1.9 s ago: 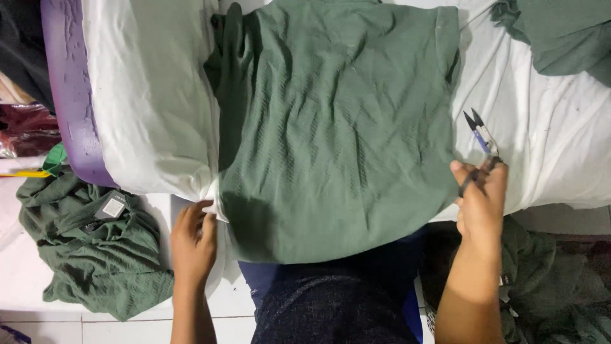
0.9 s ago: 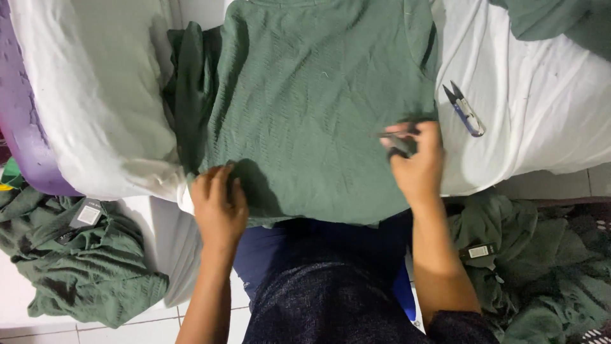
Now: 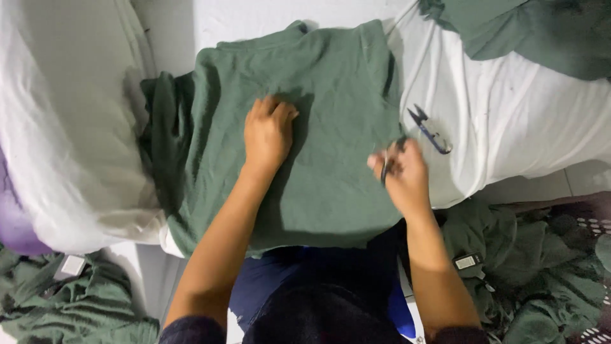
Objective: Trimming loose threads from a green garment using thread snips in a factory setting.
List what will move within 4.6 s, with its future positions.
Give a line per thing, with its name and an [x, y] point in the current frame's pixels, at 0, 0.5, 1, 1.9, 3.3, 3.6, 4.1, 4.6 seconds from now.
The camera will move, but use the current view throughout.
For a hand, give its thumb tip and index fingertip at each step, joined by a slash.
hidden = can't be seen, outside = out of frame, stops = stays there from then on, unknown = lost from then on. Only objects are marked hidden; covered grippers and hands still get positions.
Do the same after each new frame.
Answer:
green collared shirt: [291, 143] [288, 147] [289, 141] [288, 146] [288, 146] [289, 146] [286, 145] [295, 156]
black-handled scissors: [391, 158] [370, 43] [410, 115] [301, 87] [293, 76] [324, 91] [410, 156] [446, 138]
left hand: [294, 115]/[289, 117] [256, 276]/[256, 264] [255, 178]/[252, 169] [195, 167]/[178, 147] [234, 148]/[221, 122] [217, 135]/[205, 114] [188, 190]/[157, 171] [182, 207]/[169, 190]
right hand: [372, 158]/[388, 153] [372, 58]/[385, 41] [388, 107]/[411, 110] [294, 100]/[308, 85] [288, 86]/[298, 75] [306, 98]/[320, 88] [388, 158]/[411, 151] [418, 150]/[434, 144]

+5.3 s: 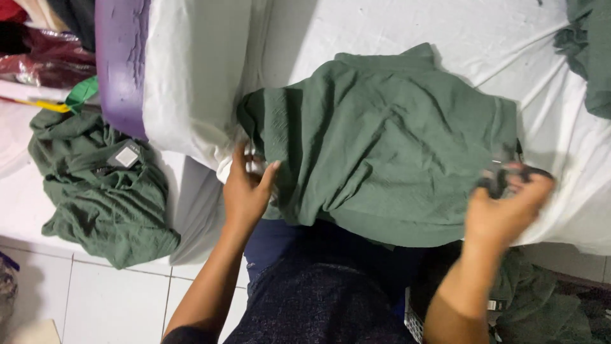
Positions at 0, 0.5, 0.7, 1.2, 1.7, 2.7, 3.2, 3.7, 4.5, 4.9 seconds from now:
green collared shirt: [382, 153] [390, 139] [382, 138] [381, 150] [391, 148] [384, 147] [380, 148] [375, 153] [403, 144] [406, 144]
black-handled scissors: [506, 172] [373, 150] [358, 152] [415, 156] [350, 149] [317, 203] [278, 178] [282, 142] [390, 144] [372, 152]
left hand: [277, 163]/[251, 143] [231, 187]/[223, 194] [235, 185]/[222, 176] [231, 190]/[215, 182] [213, 188]/[215, 189] [197, 188]/[201, 182] [218, 196]/[194, 171] [231, 206]/[190, 181] [290, 219]/[295, 207] [299, 216]/[301, 191]
right hand: [483, 188]/[518, 178] [356, 159]/[378, 144] [356, 162]/[372, 148] [409, 160]/[434, 149] [334, 147]/[348, 139] [300, 214]/[308, 196] [279, 183]/[286, 170] [282, 148]/[277, 122] [373, 145]/[400, 143] [363, 161]/[380, 150]

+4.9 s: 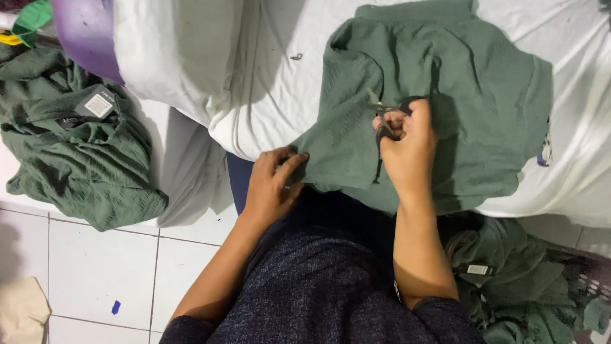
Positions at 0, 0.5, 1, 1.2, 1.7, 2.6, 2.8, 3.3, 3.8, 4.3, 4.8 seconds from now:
green collared shirt: [430, 105] [431, 118] [431, 118] [420, 114] [395, 116] [393, 125] [385, 124] [347, 122] [362, 129] [360, 128] [380, 131]
black-handled scissors: [389, 113] [372, 208] [347, 234] [378, 209] [499, 150] [508, 160] [470, 146] [457, 137] [538, 175] [509, 150] [594, 184]
left hand: [301, 180]/[305, 153] [334, 181]/[340, 154] [319, 168]/[322, 162] [247, 150]/[246, 142] [303, 152]/[301, 122] [281, 141]/[285, 129] [329, 137]/[348, 108] [285, 102]/[292, 93] [384, 145]/[382, 107] [382, 154]/[391, 118] [363, 56]/[357, 50]
right hand: [377, 123]/[398, 111] [361, 190]/[382, 195] [344, 224]/[354, 222] [373, 197]/[386, 199] [481, 151]/[518, 154] [492, 143]/[512, 154] [446, 138]/[476, 141] [430, 134]/[463, 127] [514, 144]/[543, 164] [483, 142]/[519, 148] [564, 164]/[608, 177]

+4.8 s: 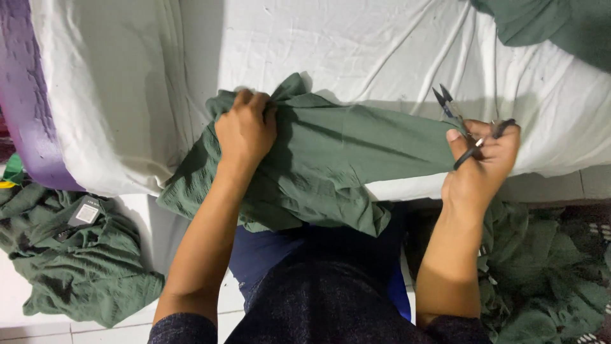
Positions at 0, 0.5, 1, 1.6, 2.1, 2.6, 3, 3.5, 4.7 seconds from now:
green collared shirt: [301, 158] [305, 147] [295, 146] [295, 153] [276, 101] [289, 109] [304, 146] stops
black-handled scissors: [482, 140] [434, 129] [406, 125] [355, 100] outside [400, 67] [397, 108] [312, 186] [370, 246]
left hand: [269, 107]/[263, 104] [268, 139]/[255, 119] [224, 128]/[194, 108] [218, 143]/[199, 133] [157, 59]/[156, 55] [143, 93]/[156, 82] [214, 162]/[221, 147] [274, 205]/[279, 192] [247, 212]/[242, 203]
right hand: [454, 133]/[488, 131] [421, 141]/[442, 125] [393, 130]/[413, 108] [340, 115]/[361, 92] [399, 16]/outside unknown

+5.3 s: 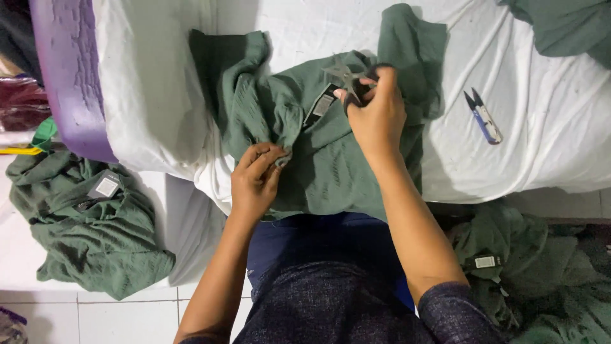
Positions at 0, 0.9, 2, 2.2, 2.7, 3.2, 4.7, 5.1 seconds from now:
green collared shirt: [329, 139] [335, 129] [331, 130] [325, 126] [328, 126] stops
black-handled scissors: [351, 83] [412, 172] [322, 167] [351, 206] [352, 172] [292, 170] [372, 168] [367, 162]
left hand: [281, 161]/[287, 151] [276, 176]/[283, 168] [301, 197]/[302, 180] [281, 187]/[281, 172] [256, 173]/[256, 177] [261, 219]/[257, 220] [255, 150]/[254, 152] [265, 224]/[249, 228]
right hand: [346, 99]/[374, 78] [406, 169]/[418, 165] [318, 158]/[320, 155] [339, 209]/[349, 200] [341, 172]/[352, 162] [301, 165]/[304, 160] [345, 164]/[363, 155] [343, 157]/[361, 145]

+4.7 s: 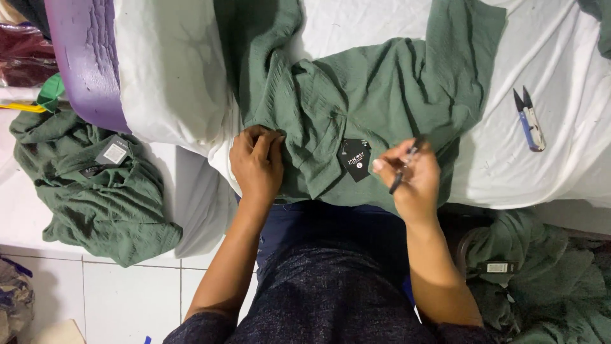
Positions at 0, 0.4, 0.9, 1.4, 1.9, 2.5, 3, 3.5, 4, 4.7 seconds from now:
black-handled scissors: [404, 167] [399, 160] [352, 97] [397, 109] [392, 117] [351, 120] [357, 120] [361, 122] [386, 109] [377, 149]
left hand: [277, 133]/[276, 135] [281, 213]/[264, 215] [334, 117]/[327, 105] [330, 116]/[327, 109] [336, 115]/[334, 110] [335, 116]/[333, 112] [337, 118]/[333, 113] [335, 118]/[332, 115] [347, 116]/[346, 108] [348, 112]/[341, 109]
right hand: [374, 159]/[396, 152] [373, 151]/[395, 141] [354, 112]/[369, 93] [360, 119]/[398, 74] [362, 118]/[380, 108] [349, 115]/[346, 112] [350, 114]/[351, 115] [351, 114]/[353, 115] [372, 104]/[380, 95] [363, 157]/[356, 172]

